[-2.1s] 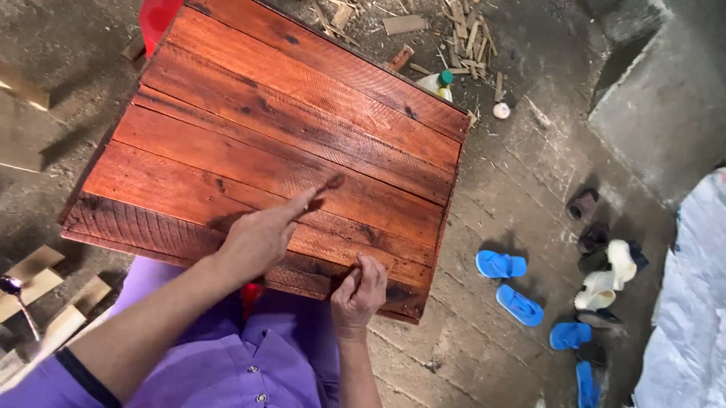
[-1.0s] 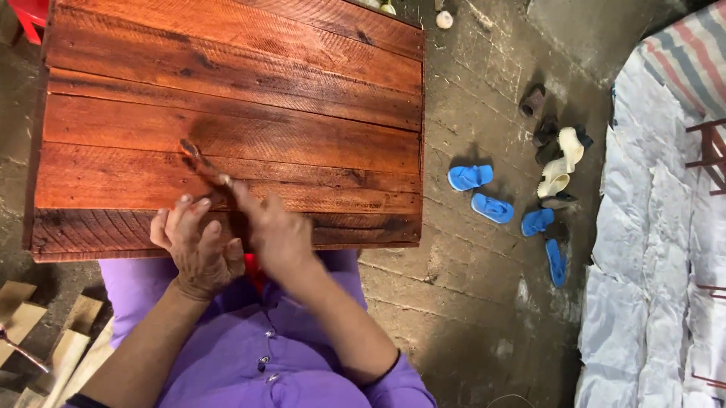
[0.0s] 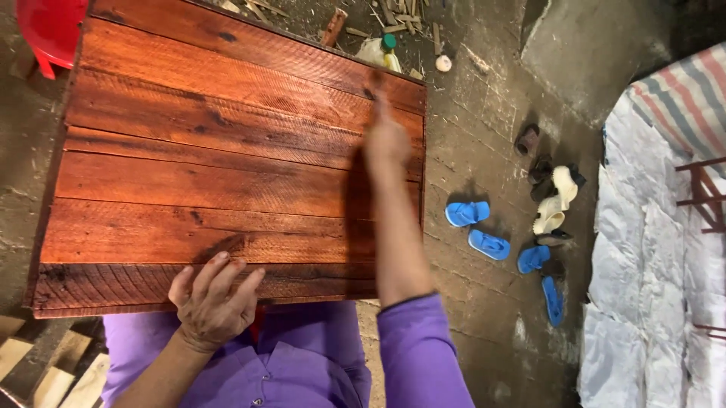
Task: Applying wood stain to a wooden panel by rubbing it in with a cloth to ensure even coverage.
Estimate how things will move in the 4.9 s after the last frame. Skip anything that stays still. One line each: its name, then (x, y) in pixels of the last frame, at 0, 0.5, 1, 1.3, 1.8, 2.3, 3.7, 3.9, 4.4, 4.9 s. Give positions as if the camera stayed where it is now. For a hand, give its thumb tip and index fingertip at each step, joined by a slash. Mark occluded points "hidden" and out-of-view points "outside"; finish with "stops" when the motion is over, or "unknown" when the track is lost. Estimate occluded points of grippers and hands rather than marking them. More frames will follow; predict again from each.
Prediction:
stain-covered toothbrush: (378, 95) (326, 73) (407, 127) (428, 99) (437, 153) (428, 257) (413, 299) (365, 310) (357, 303) (447, 253)
left hand: (250, 284)/(261, 273) (245, 272)/(254, 278) (251, 274)/(261, 273) (250, 269)/(259, 276) (254, 270)/(260, 276) (250, 274)/(255, 281) (255, 286)/(260, 282) (260, 283)/(264, 279) (255, 274)/(263, 276) (246, 277)/(255, 275)
right hand: (383, 118)/(379, 94) (326, 69)/(316, 91) (423, 170)/(418, 134) (436, 134)/(436, 107) (447, 192)/(443, 164) (438, 295)/(435, 262) (404, 329)/(410, 307) (367, 337)/(371, 310) (364, 339)/(367, 302) (425, 275)/(446, 264)

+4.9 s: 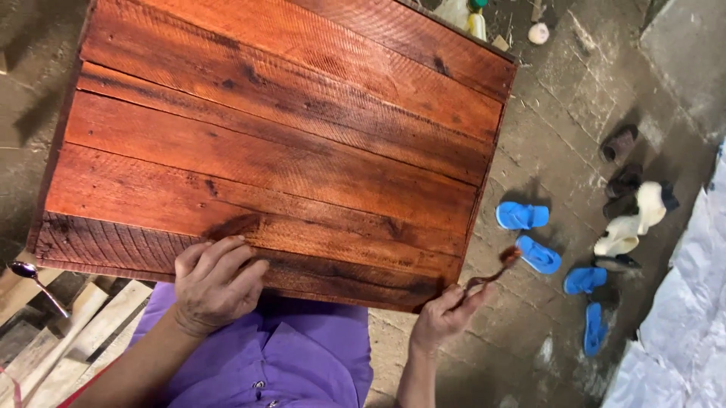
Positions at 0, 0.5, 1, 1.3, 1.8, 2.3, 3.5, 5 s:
stain-covered toothbrush: (491, 275) (510, 264) (484, 227) (484, 226) (450, 162) (399, 99) outside (458, 264)
left hand: (254, 266)/(265, 265) (53, 194)/(39, 171) (49, 144)/(97, 165) (35, 141)/(90, 144) (220, 235)/(217, 201) (225, 240)/(235, 217) (230, 246)/(242, 233) (329, 277)/(338, 258)
right hand: (459, 292)/(487, 288) (501, 264)/(517, 264) (464, 238)/(481, 230) (465, 240)/(483, 232) (471, 199)/(460, 164) (406, 146)/(395, 108) (227, 0)/outside (434, 288)/(453, 281)

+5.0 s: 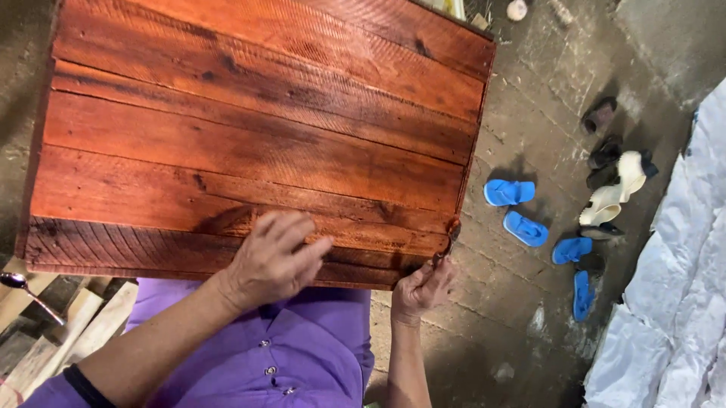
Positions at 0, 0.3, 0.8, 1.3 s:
red-stained wooden plank panel: (261, 138) (258, 145) (261, 135) (272, 128)
stain-covered toothbrush: (447, 245) (442, 249) (437, 244) (427, 164)
left hand: (321, 265)/(329, 246) (314, 248)/(325, 233) (340, 275)/(344, 273) (381, 332)/(370, 311)
right hand: (425, 270)/(443, 262) (427, 268)/(442, 258) (427, 266)/(440, 254) (430, 208)/(429, 170)

